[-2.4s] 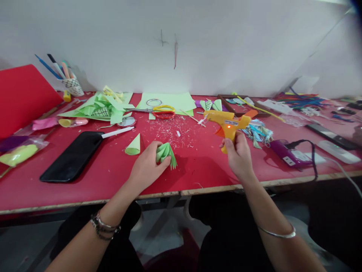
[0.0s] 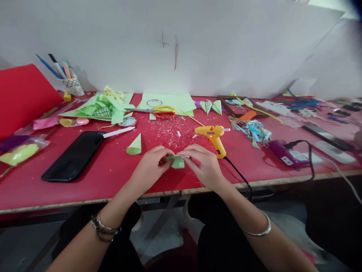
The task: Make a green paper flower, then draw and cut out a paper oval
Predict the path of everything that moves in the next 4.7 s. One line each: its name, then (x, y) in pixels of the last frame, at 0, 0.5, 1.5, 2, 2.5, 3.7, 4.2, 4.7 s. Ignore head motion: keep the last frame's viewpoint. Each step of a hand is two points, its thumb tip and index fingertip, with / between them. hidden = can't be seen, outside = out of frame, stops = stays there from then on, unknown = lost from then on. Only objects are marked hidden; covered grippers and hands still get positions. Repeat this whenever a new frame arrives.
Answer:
yellow hot glue gun: (214, 135) (214, 135) (209, 145) (207, 144) (207, 144) (208, 143) (219, 133) (218, 135)
green folded paper flower: (178, 160) (165, 148) (167, 149) (169, 150) (170, 151) (169, 150) (168, 151) (170, 158)
left hand: (173, 159)/(175, 159) (159, 148)/(158, 151) (161, 149)/(159, 152) (163, 150)/(162, 153) (162, 151)/(162, 154) (161, 150)/(161, 152) (164, 149)/(164, 151) (163, 152)/(167, 150)
right hand: (184, 158)/(176, 157) (223, 140)/(233, 141) (198, 154)/(207, 158) (201, 154)/(206, 156) (204, 155)/(207, 156) (206, 153)/(207, 153) (216, 142)/(220, 136) (191, 162)/(190, 148)

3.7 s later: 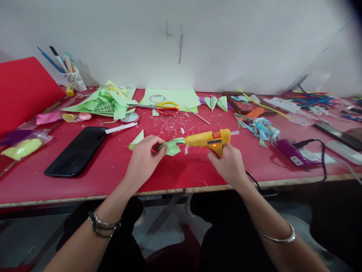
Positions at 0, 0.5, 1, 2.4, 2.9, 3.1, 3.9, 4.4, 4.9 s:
yellow hot glue gun: (213, 141) (225, 130) stops
green folded paper flower: (173, 147) (172, 148) (174, 156) (176, 156) (175, 154) (175, 154) (180, 156) stops
left hand: (165, 147)/(165, 149) (168, 146)/(168, 148) (167, 149)/(171, 147) (173, 151)/(177, 150) (172, 151)/(178, 149) (173, 151)/(177, 150) (175, 154)/(181, 151) stops
right hand: (211, 151)/(212, 151) (222, 140)/(226, 134) (196, 160)/(196, 145) (186, 163)/(176, 160) (181, 162)/(175, 162) (181, 161)/(178, 163) (180, 162)/(182, 153) (182, 166)/(178, 157) (179, 165)/(179, 162)

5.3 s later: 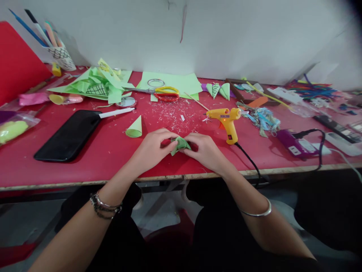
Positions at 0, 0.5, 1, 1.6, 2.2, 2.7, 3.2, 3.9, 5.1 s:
left hand: (177, 142)/(182, 140) (178, 142)/(182, 140) (178, 142)/(182, 140) (178, 142)/(182, 140) (179, 142)/(183, 140) (179, 143)/(182, 142) (180, 144)/(184, 143) (179, 146)/(183, 143) (174, 151)/(179, 129)
right hand: (181, 149)/(180, 147) (182, 150)/(181, 151) (181, 149)/(183, 151) (183, 150)/(182, 151) (183, 154)/(178, 147) (180, 154)/(180, 150) (180, 157)/(180, 151) (178, 155)/(183, 151) (178, 149)/(178, 145)

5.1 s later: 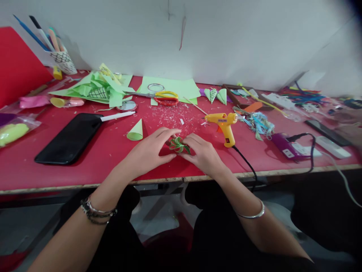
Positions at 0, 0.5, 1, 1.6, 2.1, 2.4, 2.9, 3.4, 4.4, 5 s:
left hand: (174, 154)/(180, 133) (175, 151)/(179, 135) (176, 145)/(182, 142) (179, 148)/(179, 145) (174, 144)/(178, 142) (172, 145)/(179, 142) (176, 146)/(179, 143) (178, 151)/(178, 146) (175, 150)/(177, 144) (173, 150)/(177, 143)
right hand: (178, 152)/(178, 148) (175, 159)/(176, 142) (183, 165)/(178, 144) (177, 161)/(176, 150) (180, 162)/(176, 150) (180, 162)/(177, 149) (181, 163)/(176, 149) (179, 161)/(177, 151) (179, 153)/(179, 151) (186, 153)/(175, 151)

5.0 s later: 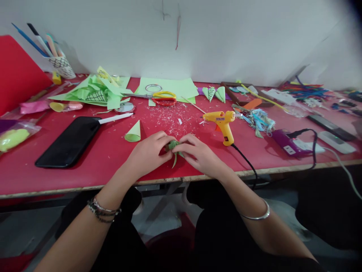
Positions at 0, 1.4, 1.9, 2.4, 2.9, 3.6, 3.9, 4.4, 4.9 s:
left hand: (170, 150)/(174, 144) (173, 143)/(176, 142) (171, 144)/(174, 146) (172, 146)/(168, 151) (171, 144)/(169, 150) (172, 145)/(167, 153) stops
right hand: (183, 153)/(172, 152) (178, 155)/(177, 156) (175, 155)/(173, 156) (174, 153)/(173, 155) stops

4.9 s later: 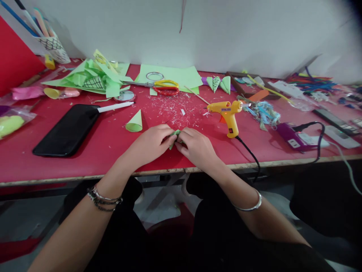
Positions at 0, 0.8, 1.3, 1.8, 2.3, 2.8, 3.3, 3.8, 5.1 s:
left hand: (176, 136)/(171, 145) (176, 136)/(171, 146) (177, 136)/(171, 145) (176, 137)/(173, 144) (176, 144)/(175, 143) stops
right hand: (177, 142)/(177, 143) (181, 143)/(178, 145) (179, 142)/(178, 144) (180, 146)/(177, 135) (182, 147)/(177, 134) (183, 147)/(179, 139) (180, 147)/(182, 142) stops

